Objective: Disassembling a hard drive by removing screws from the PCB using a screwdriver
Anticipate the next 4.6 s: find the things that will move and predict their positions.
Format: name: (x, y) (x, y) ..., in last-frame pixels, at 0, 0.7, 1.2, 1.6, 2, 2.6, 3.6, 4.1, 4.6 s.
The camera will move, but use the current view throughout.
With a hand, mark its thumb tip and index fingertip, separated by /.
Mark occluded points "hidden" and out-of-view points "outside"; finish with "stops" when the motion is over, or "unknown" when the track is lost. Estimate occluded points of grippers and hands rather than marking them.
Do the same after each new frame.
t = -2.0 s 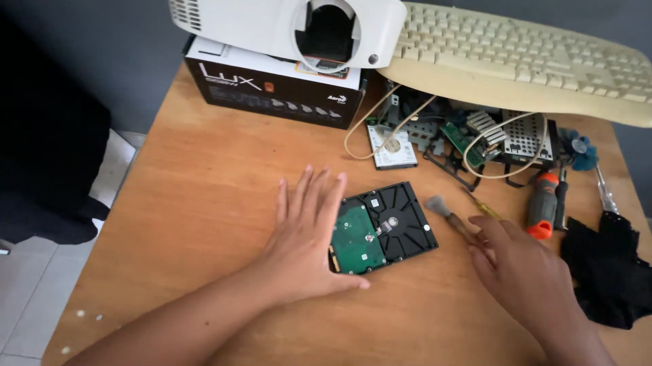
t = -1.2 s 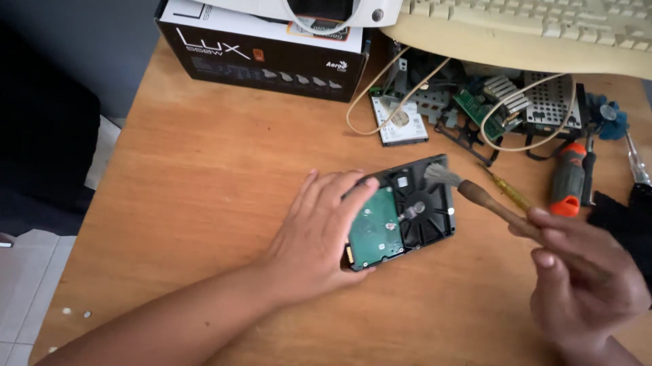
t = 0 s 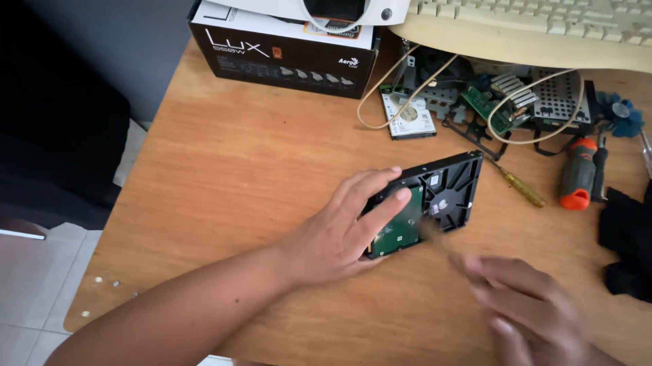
wooden-handled brush: (464, 266) (446, 292) (425, 278) (436, 296) (427, 275) (455, 243) (502, 230) (517, 249) (549, 230)
left hand: (401, 248)/(404, 194) (402, 251)/(402, 190) (400, 250)/(401, 190) (396, 249)/(404, 197) (396, 246)/(405, 197) (399, 249)/(404, 195) (392, 254)/(393, 172) (386, 255)/(375, 152) (386, 255)/(379, 156)
right hand: (496, 315)/(475, 301) (478, 331)/(453, 315) (456, 326)/(431, 306) (470, 342)/(444, 320) (461, 338)/(436, 308) (477, 300)/(459, 277) (538, 262)/(502, 245) (536, 244)/(497, 242) (584, 234)/(534, 228)

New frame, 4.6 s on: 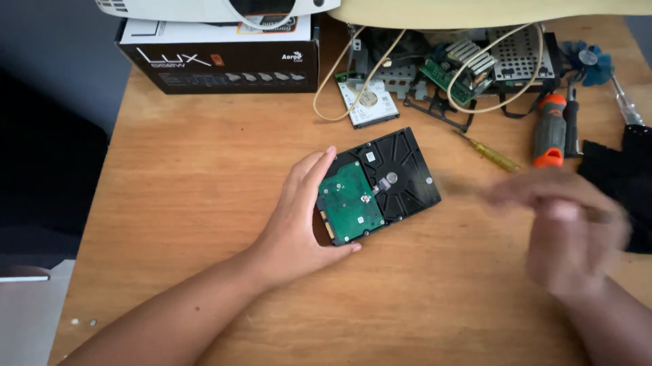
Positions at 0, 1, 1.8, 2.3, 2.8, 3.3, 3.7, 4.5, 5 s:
black hard drive with green circuit board: (377, 187) (378, 186) (383, 192) (385, 192) (387, 192) (384, 192) stops
wooden-handled brush: (509, 197) (508, 207) (487, 191) (467, 248) (451, 221) (437, 282) (403, 290) (471, 213) (428, 308)
left hand: (359, 246)/(331, 148) (360, 245)/(331, 148) (364, 247)/(352, 174) (366, 247)/(360, 192) (366, 246)/(361, 191) (369, 245)/(351, 178) (373, 255)/(356, 207) (367, 240)/(355, 199) (372, 246)/(354, 195)
right hand: (542, 197)/(497, 197) (544, 196)/(493, 200) (540, 248)/(474, 205) (498, 260)/(453, 250) (492, 270)/(444, 240) (459, 297)/(426, 277) (438, 327)/(402, 296) (488, 271)/(466, 238) (434, 326)/(411, 299)

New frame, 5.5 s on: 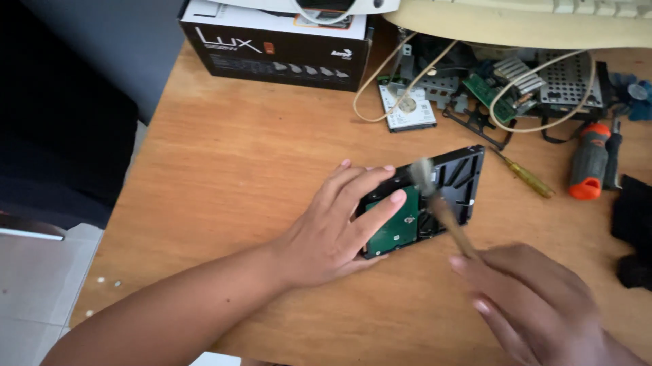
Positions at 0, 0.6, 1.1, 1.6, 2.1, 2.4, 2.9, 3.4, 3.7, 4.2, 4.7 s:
wooden-handled brush: (464, 244) (467, 244) (485, 250) (480, 233) (530, 228) (541, 222) (527, 234) (540, 203) (538, 198) (557, 201) (530, 223)
left hand: (397, 251)/(399, 198) (393, 252)/(394, 191) (393, 252)/(392, 184) (387, 248)/(386, 167) (389, 246)/(389, 166) (389, 257)/(393, 172) stops
right hand: (471, 307)/(454, 278) (485, 301)/(465, 262) (504, 312)/(482, 260) (503, 258)/(478, 238) (553, 244)/(533, 220) (579, 230)/(548, 219) (535, 232)/(525, 234) (564, 231)/(539, 218) (554, 220)/(535, 210) (573, 216)/(557, 204) (576, 211)/(542, 210)

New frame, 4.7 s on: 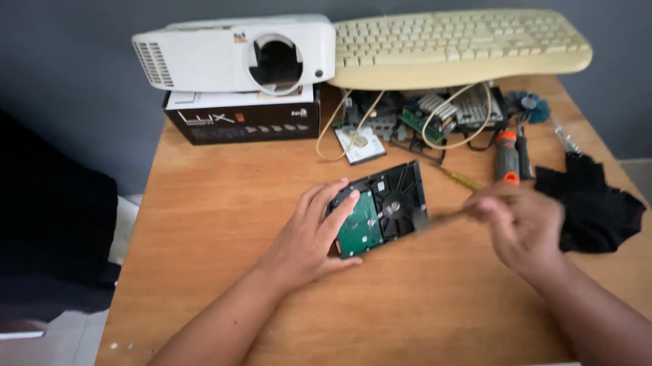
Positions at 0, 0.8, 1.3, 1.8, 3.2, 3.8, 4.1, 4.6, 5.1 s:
black hard drive with green circuit board: (379, 209) (381, 208) (397, 214) (402, 220) (374, 207) stops
wooden-handled brush: (467, 211) (444, 232) (488, 209) (524, 194) (467, 215) (448, 214) (441, 212) (433, 199) (455, 226)
left hand: (366, 259)/(356, 191) (366, 256)/(361, 197) (366, 235)/(386, 233) (371, 240)/(390, 242) (362, 260)/(345, 184) (359, 260)/(332, 176) stops
right hand: (492, 195)/(474, 199) (450, 238)/(435, 233) (540, 220)/(503, 206) (551, 190)/(526, 200) (476, 196)/(466, 204) (461, 206)/(454, 205) (461, 208)/(449, 209) (453, 213)/(437, 201) (471, 211)/(456, 220)

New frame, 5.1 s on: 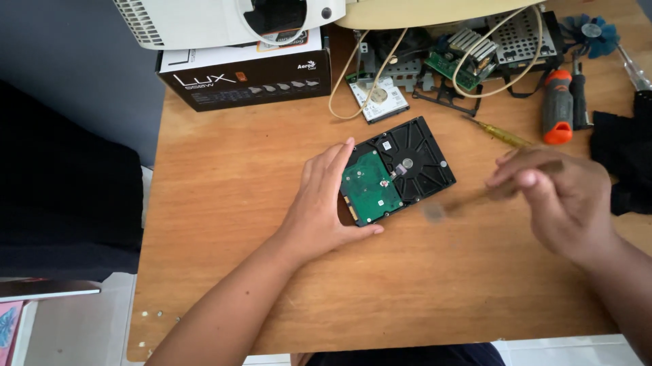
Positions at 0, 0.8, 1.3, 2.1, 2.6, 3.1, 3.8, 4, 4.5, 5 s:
wooden-handled brush: (494, 191) (436, 220) (420, 208) (424, 256) (430, 269) (437, 231) (455, 209) (446, 237) (473, 243) (484, 211)
left hand: (381, 232)/(350, 141) (384, 230)/(359, 148) (394, 225)/(344, 154) (401, 231)/(341, 188) (402, 234)/(343, 196) (403, 228)/(350, 195) (399, 228)/(348, 190) (397, 233)/(349, 188) (396, 227)/(346, 173) (394, 226)/(348, 168)
right hand: (516, 174)/(495, 184) (464, 213)/(439, 204) (450, 244)/(428, 215) (446, 292)/(427, 262) (449, 299)/(429, 273) (458, 264)/(444, 236) (484, 242)/(470, 223) (470, 260)/(449, 243) (487, 229)/(470, 231) (498, 198)/(481, 206)

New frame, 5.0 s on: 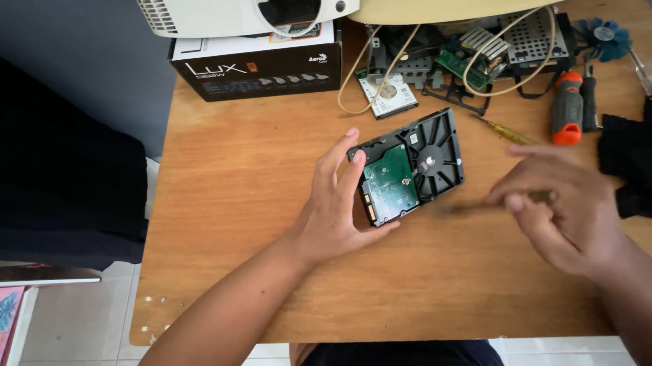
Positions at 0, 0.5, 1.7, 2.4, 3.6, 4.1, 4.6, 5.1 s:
black hard drive with green circuit board: (407, 167) (407, 166) (409, 166) (413, 162) (398, 162) (403, 165) (388, 175) (392, 175)
wooden-handled brush: (494, 204) (515, 169) (505, 128) (437, 207) (489, 143) (469, 179) (467, 146) (450, 158)
left hand: (402, 219)/(361, 157) (399, 219)/(357, 144) (400, 221)/(361, 146) (403, 217)/(369, 157) (389, 212)/(348, 131) (392, 227)/(355, 132) (334, 203)/(356, 139) (415, 246)/(402, 177)
right hand: (509, 191)/(491, 200) (529, 163)/(512, 163) (513, 159)/(502, 139) (465, 230)/(441, 204) (512, 156)/(491, 148) (503, 160)/(484, 162) (482, 163)/(472, 144) (522, 150)/(515, 126)

